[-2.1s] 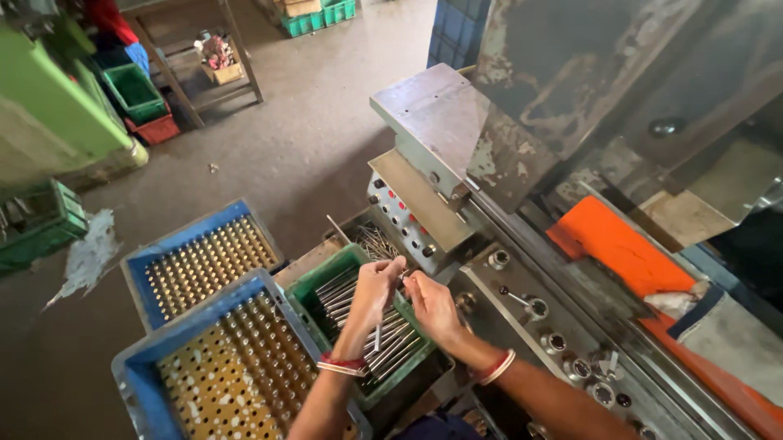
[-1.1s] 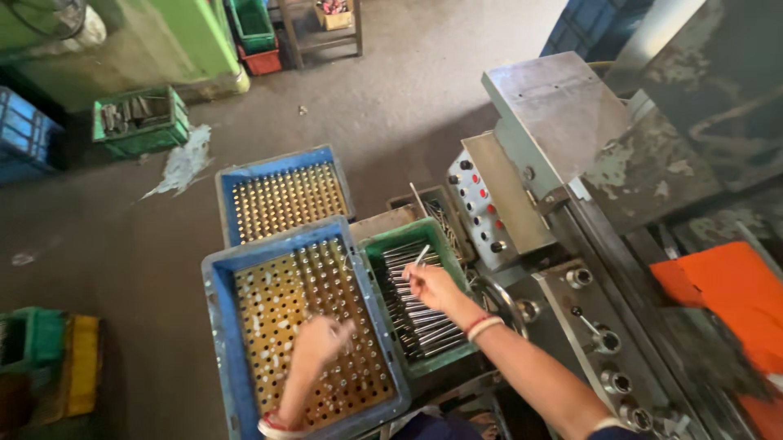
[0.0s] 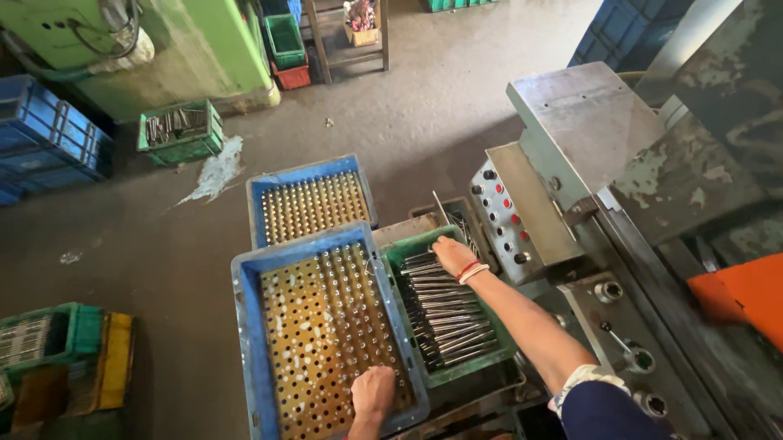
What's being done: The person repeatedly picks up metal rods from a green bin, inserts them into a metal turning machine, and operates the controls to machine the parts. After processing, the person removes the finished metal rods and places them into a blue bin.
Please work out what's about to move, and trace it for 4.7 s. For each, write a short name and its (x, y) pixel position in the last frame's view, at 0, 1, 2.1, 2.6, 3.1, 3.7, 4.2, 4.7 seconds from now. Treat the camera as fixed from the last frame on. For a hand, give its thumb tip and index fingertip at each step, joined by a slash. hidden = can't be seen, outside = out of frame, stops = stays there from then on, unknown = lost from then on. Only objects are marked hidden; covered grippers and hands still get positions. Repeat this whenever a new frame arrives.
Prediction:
steel rod: hidden (429, 328) (539, 350) (478, 402) (551, 363) (566, 333) outside outside
left hand: (383, 378)/(383, 385) (404, 307)/(401, 325) (576, 354)/(564, 367) (557, 362)/(537, 375) (575, 357)/(560, 370) (609, 277)/(606, 280) outside outside
right hand: (437, 253)/(437, 255) (448, 346)/(455, 345) (587, 428)/(594, 423) (559, 419)/(552, 418) (558, 405)/outside outside unknown

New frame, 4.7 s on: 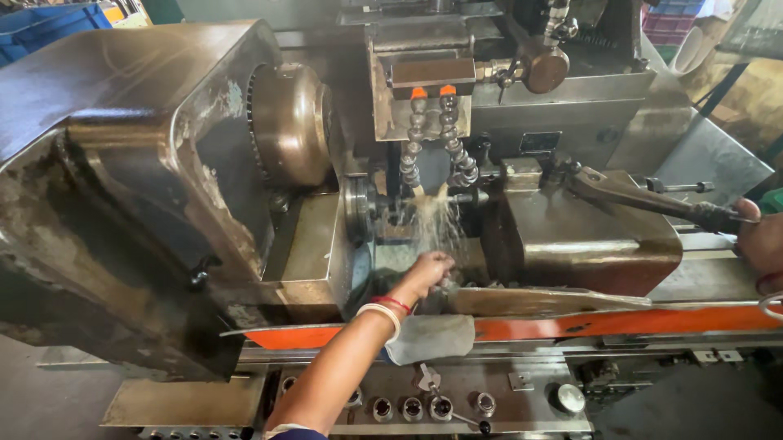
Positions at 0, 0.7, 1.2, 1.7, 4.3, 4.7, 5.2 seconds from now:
steel rod: (443, 281) (440, 269) (449, 236) (447, 241) (429, 205) (431, 205) hidden
steel rod: (431, 199) (431, 199) (433, 199) (436, 202) (414, 213) (420, 219) (283, 279)
left hand: (453, 260)/(454, 262) (429, 223)/(428, 220) (419, 196)/(426, 204) (420, 199)/(425, 206) (407, 209)/(408, 207) (410, 211)/(412, 209) (333, 264)/(329, 265)
right hand: (725, 202)/(735, 238) (732, 207)/(742, 243) (738, 208)/(746, 245) (740, 213)/(741, 248) (722, 246)/(735, 245) (701, 257)/(716, 248) (343, 430)/(329, 395)

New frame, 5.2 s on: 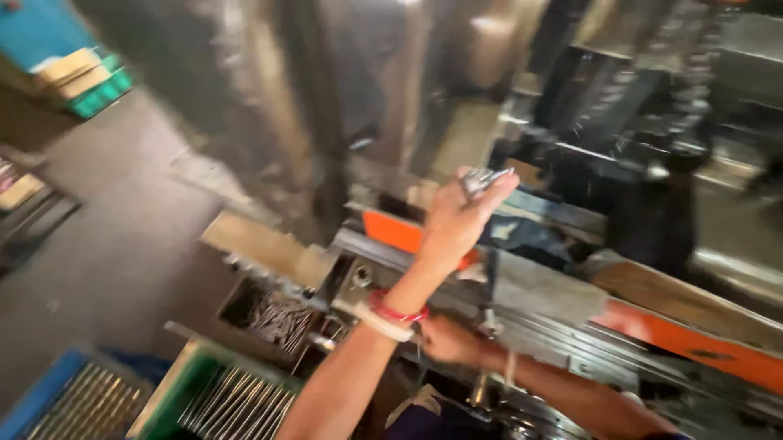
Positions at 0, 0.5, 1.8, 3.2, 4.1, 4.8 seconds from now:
steel rod: (487, 181) (267, 363) outside hidden hidden hidden
steel rod: hidden hidden hidden outside (263, 438) outside
left hand: (505, 183)/(491, 181) (244, 300)/(254, 314) outside outside (262, 416)/(260, 419) (256, 428)/outside
right hand: (413, 333)/(410, 298) (331, 329)/(338, 332) outside outside outside outside

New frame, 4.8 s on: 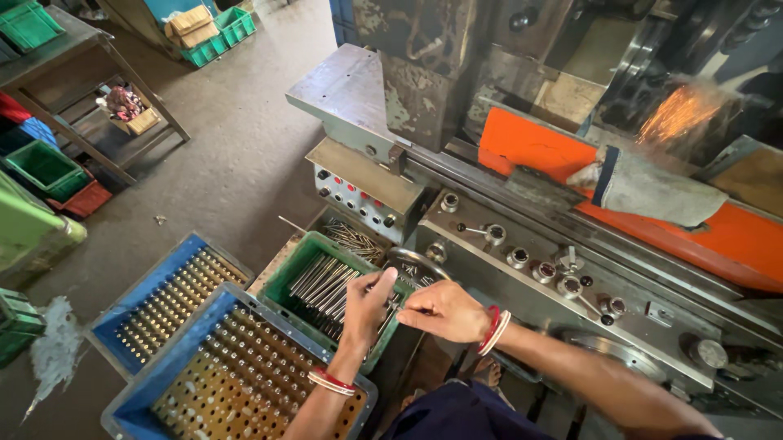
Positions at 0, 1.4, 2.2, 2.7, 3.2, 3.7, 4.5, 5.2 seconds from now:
steel rod: hidden hidden (717, 86) (717, 86) (717, 86) (717, 86) (702, 94) (701, 99)
steel rod: (382, 297) (321, 321) (465, 173) (679, 136) (678, 181) (677, 160) (689, 145) (689, 139)
left hand: (392, 271)/(391, 294) (301, 276)/(305, 283) (472, 114)/(475, 114) (736, 68)/(732, 68) (701, 171)/(697, 174) (712, 106)/(709, 108) (690, 84)/(691, 97) (679, 78)/(689, 93)
right hand: (404, 318)/(417, 320) (541, 345)/(547, 362) outside outside outside outside outside outside

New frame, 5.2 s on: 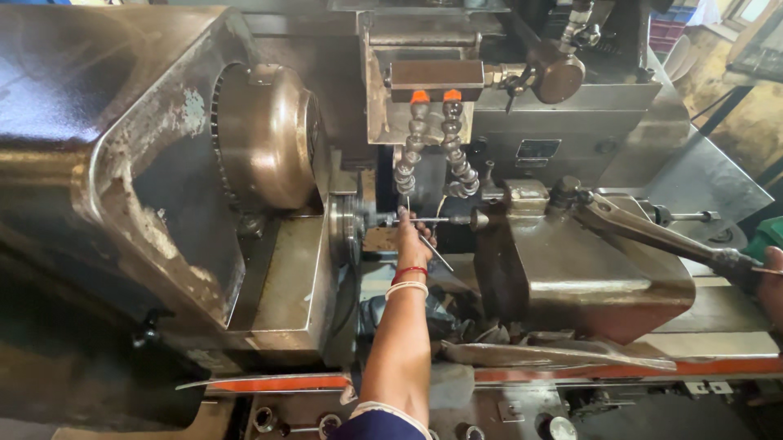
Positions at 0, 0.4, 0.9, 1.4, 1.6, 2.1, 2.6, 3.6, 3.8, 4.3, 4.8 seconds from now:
steel rod: (423, 220) (424, 216) (409, 244) (411, 233) (412, 230) (413, 225) (383, 250) hidden hidden outside outside
steel rod: (436, 253) (439, 250) (451, 255) (424, 220) (428, 216) (424, 211) (410, 239) (410, 239) (410, 239) hidden hidden
long metal tailstock lever: (667, 240) (668, 235) (667, 234) (666, 232) (665, 232) (672, 234) (644, 245) (644, 245) (644, 245) hidden hidden
left hand: (398, 207)/(413, 216) (397, 211)/(405, 216) (418, 225)/(426, 229) (399, 220)/(400, 220) (398, 220)/(399, 218) (401, 219)/(404, 211) (409, 250)/(398, 237) outside outside outside outside

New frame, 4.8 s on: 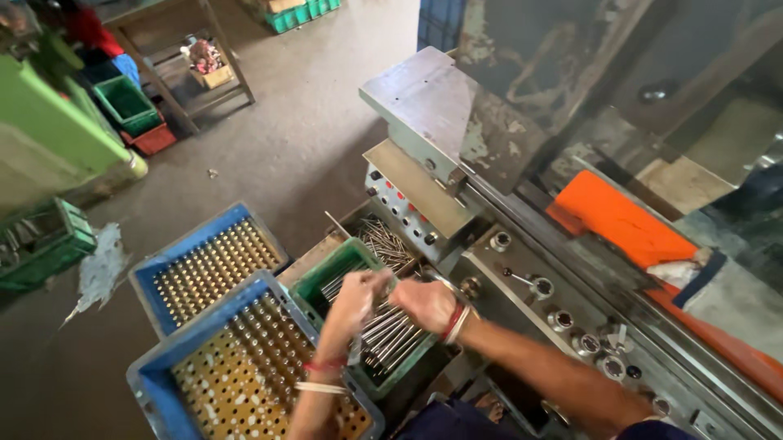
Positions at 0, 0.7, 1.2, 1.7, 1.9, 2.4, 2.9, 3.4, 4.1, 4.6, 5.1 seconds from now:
steel rod: (358, 342) (332, 357) (311, 335) (310, 338) (307, 411) (345, 378) (348, 360) (364, 298) hidden hidden hidden
steel rod: hidden hidden hidden hidden hidden hidden hidden hidden (343, 379) (444, 343) (474, 364)
left hand: (387, 272)/(388, 285) (292, 311)/(300, 322) (305, 316)/(310, 332) (307, 318)/(310, 332) (317, 326)/(322, 340) (347, 375)/(347, 386) (228, 359)/(241, 375) (323, 437)/outside (316, 372)/(323, 386) (421, 302)/(431, 311) (485, 338)/(473, 344)
right hand: (397, 292)/(404, 292) (332, 358)/(342, 363) (335, 318)/(341, 337) (331, 329)/(340, 341) (325, 357)/(336, 349) (354, 409)/(358, 397) (354, 370)/(354, 374) (365, 292)/(362, 288) (365, 388)/(370, 380) (461, 370)/(476, 370) (504, 397)/(505, 392)

